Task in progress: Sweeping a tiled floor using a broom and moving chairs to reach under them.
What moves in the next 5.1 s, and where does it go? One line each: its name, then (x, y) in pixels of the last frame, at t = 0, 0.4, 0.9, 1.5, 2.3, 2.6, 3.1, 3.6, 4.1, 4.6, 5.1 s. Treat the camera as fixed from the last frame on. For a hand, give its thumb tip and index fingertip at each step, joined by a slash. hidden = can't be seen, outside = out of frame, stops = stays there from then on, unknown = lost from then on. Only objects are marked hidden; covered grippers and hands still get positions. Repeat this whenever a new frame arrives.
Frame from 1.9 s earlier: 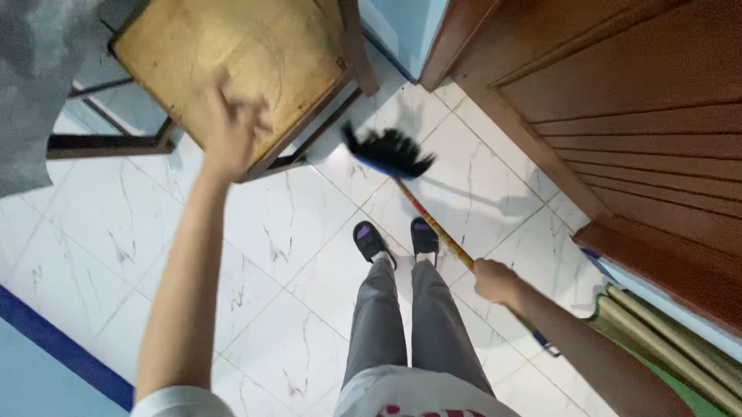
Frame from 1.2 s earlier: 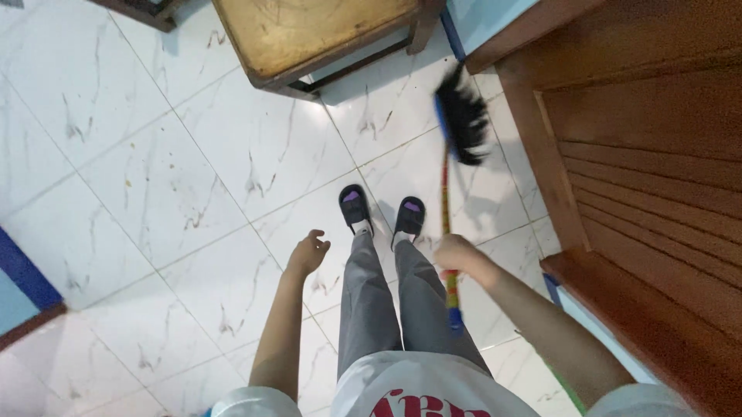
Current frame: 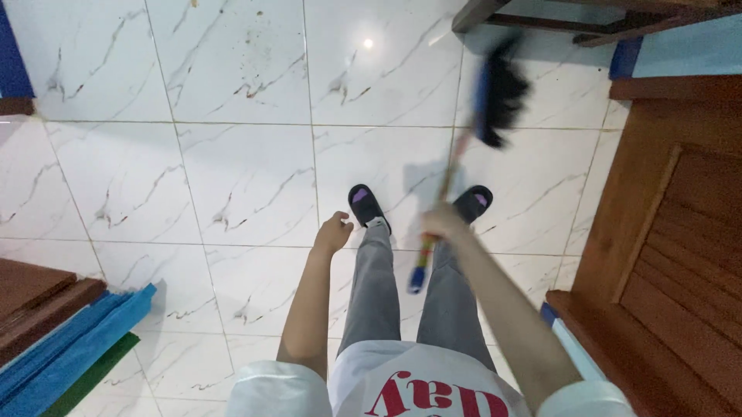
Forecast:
broom with colorful handle: (457, 156) (331, 105) (464, 218) (299, 96) (310, 57) outside outside outside outside outside (338, 39)
left hand: (353, 223)/(347, 215) (321, 213)/(318, 204) (292, 225)/(291, 218) (303, 221)/(302, 213) (292, 212)/(289, 205) (292, 156)/(291, 152) (285, 137)/(284, 134) (268, 112)/(269, 111) (222, 160)/(223, 157) (231, 136)/(234, 133) (207, 165)/(208, 163)
right hand: (428, 225)/(433, 227) (375, 187)/(382, 193) (454, 258)/(455, 265) (342, 181)/(346, 184) (351, 133)/(350, 145) (364, 54)/(360, 61) (378, 29)/(378, 35) (284, 32)/(290, 32) (381, 30)/(386, 37) outside (337, 101)/(336, 107)

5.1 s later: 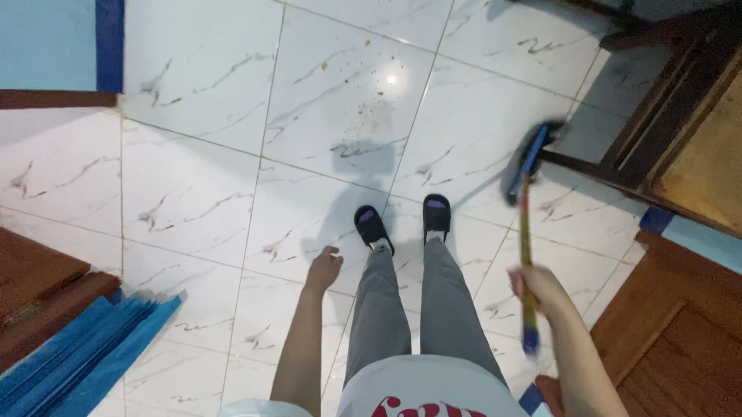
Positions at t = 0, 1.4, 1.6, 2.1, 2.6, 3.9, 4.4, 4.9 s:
broom with colorful handle: (525, 220) (384, 161) (381, 82) (407, 119) (393, 297) (397, 284) (428, 77) (364, 237)
left hand: (343, 255)/(339, 248) (319, 262)/(316, 255) (326, 255)/(324, 248) (326, 249)/(321, 244) (356, 264)/(350, 260) (384, 274)/(379, 272) (376, 273)/(370, 269) (346, 293)/(343, 289)
right hand: (511, 267)/(509, 271) (381, 184)/(384, 193) (385, 121)/(388, 121) (478, 226)/(482, 231) (433, 304)/(441, 303) (456, 284)/(459, 285) (515, 86)/(517, 92) (454, 242)/(449, 241)

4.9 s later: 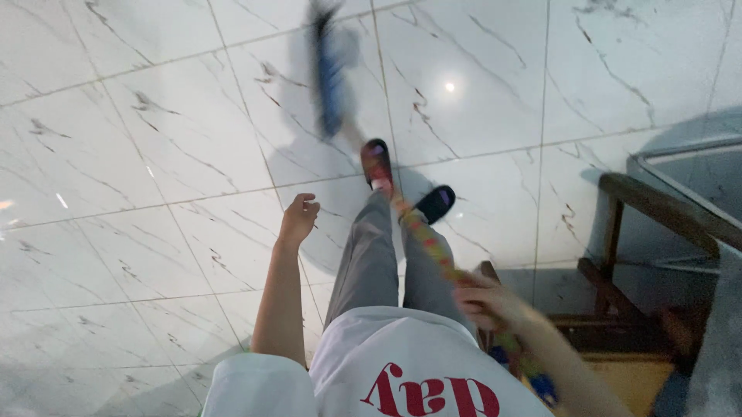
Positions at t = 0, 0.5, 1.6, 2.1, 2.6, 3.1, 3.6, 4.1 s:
broom with colorful handle: (400, 203) (312, 130) (274, 99) outside outside outside outside outside
left hand: (316, 205)/(312, 197) (268, 185)/(265, 179) (281, 158)/(278, 154) (383, 74)/(377, 71) (407, 12)/(398, 11) outside outside outside
right hand: (459, 290)/(446, 280) (361, 163)/(363, 171) (309, 121)/(318, 128) outside outside (442, 29)/(437, 42) outside outside

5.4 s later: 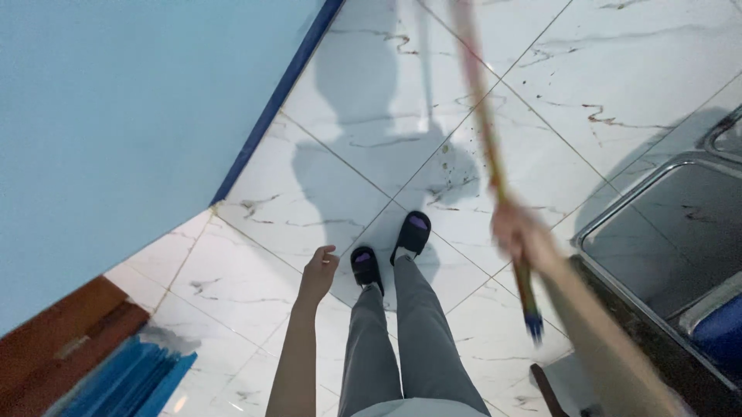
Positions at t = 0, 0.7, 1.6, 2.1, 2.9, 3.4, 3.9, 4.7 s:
broom with colorful handle: (481, 110) (450, 180) (372, 289) (631, 159) (539, 182) (399, 365) (532, 176) (470, 365)
left hand: (336, 257)/(333, 246) (330, 261)/(326, 251) (363, 237)/(360, 227) (354, 241)/(349, 229) (312, 158)/(314, 145) (342, 174)/(344, 161) (360, 161)/(363, 152) (459, 149)/(460, 140)
right hand: (503, 216)/(498, 217) (516, 234)/(506, 224) (415, 336)/(411, 328) (642, 235)/(651, 207) (463, 289)/(471, 289) (337, 383)/(331, 393) (457, 197)/(453, 206) (445, 357)/(438, 363)

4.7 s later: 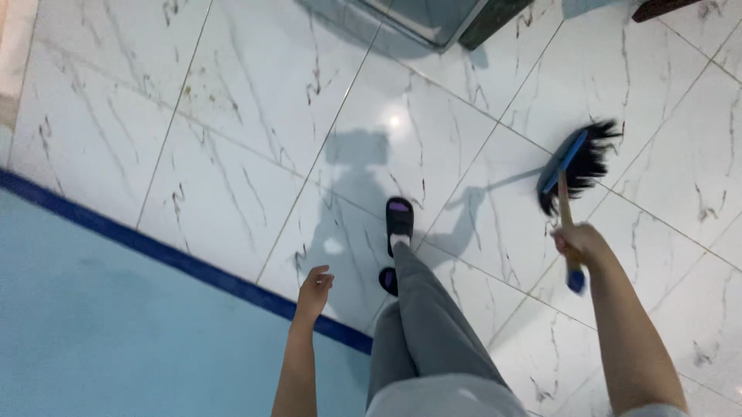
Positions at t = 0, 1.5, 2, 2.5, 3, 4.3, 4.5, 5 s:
broom with colorful handle: (565, 199) (267, 98) (400, 177) (273, 144) (238, 110) (64, 165) (104, 167) (167, 177)
blue folding chair with chrome frame: (423, 17) (423, 17) (423, 17) (423, 17) (423, 17) (363, 73) (363, 98) (348, 144)
left hand: (331, 275)/(328, 266) (246, 143)/(251, 133) (236, 147)/(243, 144) (280, 196)/(280, 161) (290, 143)/(271, 148) (96, 172)/(89, 173) (115, 163)/(123, 169) (191, 185)/(185, 178)
right hand: (554, 229)/(558, 241) (257, 172)/(264, 180) (390, 286)/(403, 282) (284, 200)/(286, 209) outside (298, 242)/(299, 217) (305, 286)/(311, 261) (304, 339)/(307, 309)

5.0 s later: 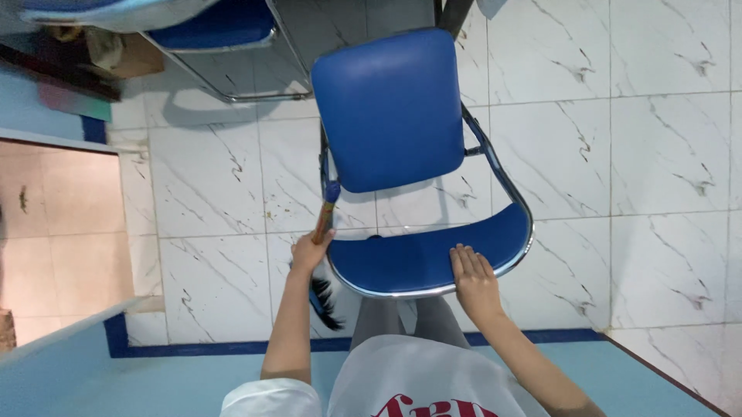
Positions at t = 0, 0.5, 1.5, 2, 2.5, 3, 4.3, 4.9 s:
broom with colorful handle: (320, 235) (317, 227) (360, 210) (485, 163) (511, 174) (471, 153) (408, 42) (417, 75)
blue folding chair with chrome frame: (406, 162) (398, 154) (467, 178) (580, 168) (611, 169) (578, 176) stops
left hand: (337, 230)/(327, 233) (332, 228)/(325, 226) (379, 220)/(369, 224) (501, 176)/(490, 177) (535, 171)/(520, 173) (491, 171)/(500, 159) (353, 151)/(352, 145) (347, 164)/(345, 159)
right hand: (466, 268)/(456, 248) (494, 194)/(515, 177) (566, 222)/(579, 229) (659, 236)/(670, 248) (684, 235)/(697, 240) (625, 126)/(579, 143) (407, 54)/(413, 62) (428, 112)/(433, 122)

